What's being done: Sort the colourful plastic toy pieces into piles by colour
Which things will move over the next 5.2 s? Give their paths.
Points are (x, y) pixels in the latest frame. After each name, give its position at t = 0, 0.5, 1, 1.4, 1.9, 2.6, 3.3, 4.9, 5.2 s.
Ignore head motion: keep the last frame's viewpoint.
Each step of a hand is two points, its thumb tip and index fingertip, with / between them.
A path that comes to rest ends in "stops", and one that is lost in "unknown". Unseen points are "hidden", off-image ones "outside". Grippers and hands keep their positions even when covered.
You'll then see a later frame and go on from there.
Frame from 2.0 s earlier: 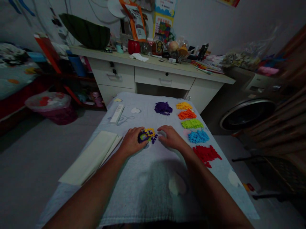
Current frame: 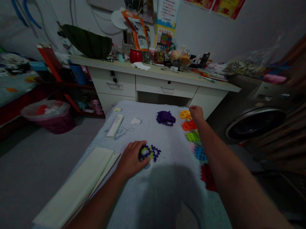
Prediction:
purple triangular toy piece: (155, 153) (155, 150) (159, 146) (168, 123) (167, 124) hidden hidden hidden hidden
purple square frame toy piece: (144, 151) (145, 151) (144, 149) (144, 150) (144, 150) (144, 150) (167, 126) hidden hidden
lime green frame toy piece: (148, 153) (148, 153) (148, 153) (148, 153) (148, 153) (148, 153) (148, 153) (189, 129) (201, 130)
left hand: (148, 158)/(147, 143) (144, 158)/(147, 142) (144, 155)/(145, 140) (143, 149)/(142, 139) (137, 145)/(138, 137) (133, 148)/(137, 137) (135, 149)/(138, 138) stops
right hand: (190, 109)/(188, 109) (154, 157)/(154, 146) (162, 147)/(162, 144) (168, 122)/(170, 121) (170, 126)/(170, 123) (148, 152)/(146, 145) (168, 126)/(169, 125) (192, 127)/(193, 131) (205, 128)/(205, 130)

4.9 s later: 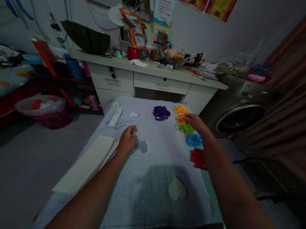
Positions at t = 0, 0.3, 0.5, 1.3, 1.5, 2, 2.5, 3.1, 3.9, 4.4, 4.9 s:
lime green frame toy piece: (181, 120) (191, 122) (192, 124) hidden hidden hidden hidden hidden hidden hidden hidden
bunch of red toy pieces: (199, 158) (199, 158) (199, 158) (199, 158) (199, 158) (199, 158) (199, 159) (186, 155) (161, 142) (155, 140) (153, 141)
left hand: (134, 138)/(137, 128) (135, 138)/(137, 128) (135, 138)/(137, 128) (136, 138)/(138, 129) (136, 138)/(139, 129) (137, 138)/(140, 130) (138, 138)/(140, 131) (138, 139)/(140, 131) (146, 140)/(145, 133) (152, 148)/(155, 138) (149, 142)/(147, 132)
right hand: (184, 119)/(184, 122) (196, 120)/(195, 122) (196, 122)/(195, 123) (158, 143)/(158, 139) (158, 143)/(159, 138) (182, 141)/(180, 137) (199, 151)/(200, 147) (183, 159)/(182, 148) (176, 153)/(177, 142) (160, 147)/(157, 139) unknown

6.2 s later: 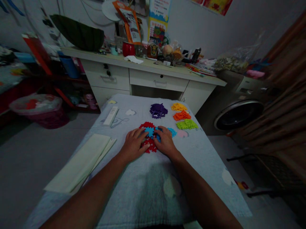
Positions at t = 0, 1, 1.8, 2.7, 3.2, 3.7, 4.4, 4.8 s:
bunch of blue toy pieces: (158, 132) (162, 152) stops
bunch of lime green toy pieces: (187, 125) (184, 124) (166, 126) (160, 132) stops
bunch of orange toy pieces: (182, 116) (182, 116) (182, 116) (182, 116) (182, 116) (179, 115) (166, 121) (161, 125)
left hand: (149, 145)/(149, 133) (143, 138)/(141, 130) (149, 145)/(146, 131) (153, 148)/(152, 132) (144, 130)/(143, 125) (141, 127)/(140, 123) (141, 127)/(140, 122) (143, 126)/(140, 122)
right hand: (154, 139)/(153, 133) (184, 125)/(191, 120) (179, 122)/(183, 120) (163, 129)/(165, 123) (167, 126)/(166, 127) (175, 118)/(182, 109) (161, 127)/(162, 118) (176, 114)/(181, 110)

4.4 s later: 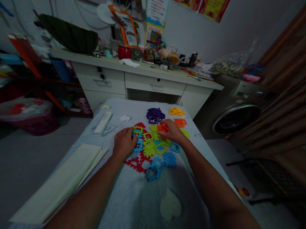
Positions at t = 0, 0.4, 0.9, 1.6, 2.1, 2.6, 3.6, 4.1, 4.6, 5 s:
bunch of orange toy pieces: (163, 128) (158, 133) (158, 133) (149, 138) (151, 142) stops
bunch of purple toy pieces: (155, 116) (155, 116) (155, 116) (155, 116) (154, 116) (150, 122) (138, 141) stops
left hand: (136, 134)/(135, 129) (138, 133)/(136, 129) (153, 150)/(154, 139) (144, 138)/(143, 130) (139, 136)/(136, 130) (141, 136)/(136, 129) (137, 133)/(136, 130) stops
right hand: (158, 134)/(159, 125) (173, 119)/(179, 115) (175, 127)/(175, 123) (159, 133)/(160, 127) (157, 117)/(161, 112) unknown

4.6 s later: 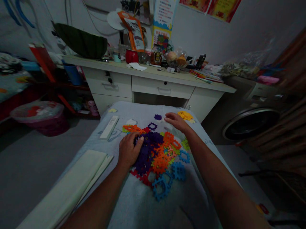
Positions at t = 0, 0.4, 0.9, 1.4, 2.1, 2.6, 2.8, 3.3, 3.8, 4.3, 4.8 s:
bunch of purple toy pieces: (147, 150) (147, 149) (146, 150) (145, 156) (145, 156) (145, 156) (145, 156) (145, 156) (145, 156) (145, 156) (141, 158)
bunch of yellow toy pieces: (185, 116) (181, 114) (180, 117) (162, 134) (159, 135) (157, 139) (156, 141) (156, 141) (156, 141) (156, 141) (145, 140)
solid purple square toy piece: (158, 117) (158, 117) (158, 117) (158, 117) (158, 117) (158, 117) (158, 117) (158, 117) (153, 125) stops
left hand: (142, 137)/(141, 135) (143, 138)/(142, 135) (143, 138)/(142, 135) (143, 139)/(142, 135) (145, 142)/(144, 137) (144, 141)/(143, 136) (141, 140)/(141, 136) (144, 141)/(142, 132) (141, 142)/(141, 137) (142, 142)/(139, 132) (135, 138)/(134, 130)
right hand: (165, 120)/(165, 116) (176, 118)/(185, 111) (180, 119)/(182, 114) (173, 132)/(169, 122) (168, 132)/(166, 127) (155, 134)/(154, 129) (154, 123)/(153, 123) (157, 121)/(159, 115) (161, 124)/(159, 122) (171, 129)/(171, 124) (146, 156)/(145, 137)

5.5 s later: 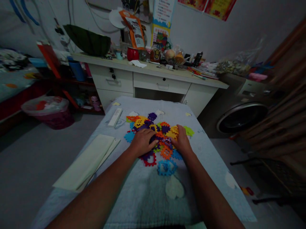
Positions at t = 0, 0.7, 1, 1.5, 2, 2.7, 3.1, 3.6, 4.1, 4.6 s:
bunch of orange toy pieces: (165, 146) (162, 146) (163, 145) (165, 145) (167, 146) (166, 144) (162, 136) (153, 124) (148, 132) (155, 128)
bunch of purple toy pieces: (152, 134) (148, 140) (148, 141) (150, 141) (153, 145) (148, 144) (154, 140) (152, 144) stops
bunch of yellow toy pieces: (160, 130) (162, 131) (164, 133) (159, 128) (157, 125) (158, 127) (161, 126) (153, 117) (146, 122) (149, 120)
small clump of lime green toy pieces: (188, 131) (188, 131) (185, 130) (171, 126) (165, 122) (166, 132) hidden hidden hidden hidden
left hand: (157, 140)/(158, 134) (145, 128)/(139, 121) (148, 130)/(140, 122) (155, 137)/(148, 121) (159, 132)/(159, 119) (142, 165)/(144, 133) (155, 150)/(153, 125) (153, 128)/(151, 117) (144, 141)/(137, 122) (152, 136)/(147, 116)
right hand: (169, 137)/(175, 125) (169, 136)/(172, 125) (179, 131)/(188, 125) (167, 128)/(174, 120) (161, 123)/(166, 116) (173, 161)/(174, 135) (166, 143)/(168, 124) (156, 123)/(154, 117) (157, 112)/(160, 112) (154, 114)/(153, 115)

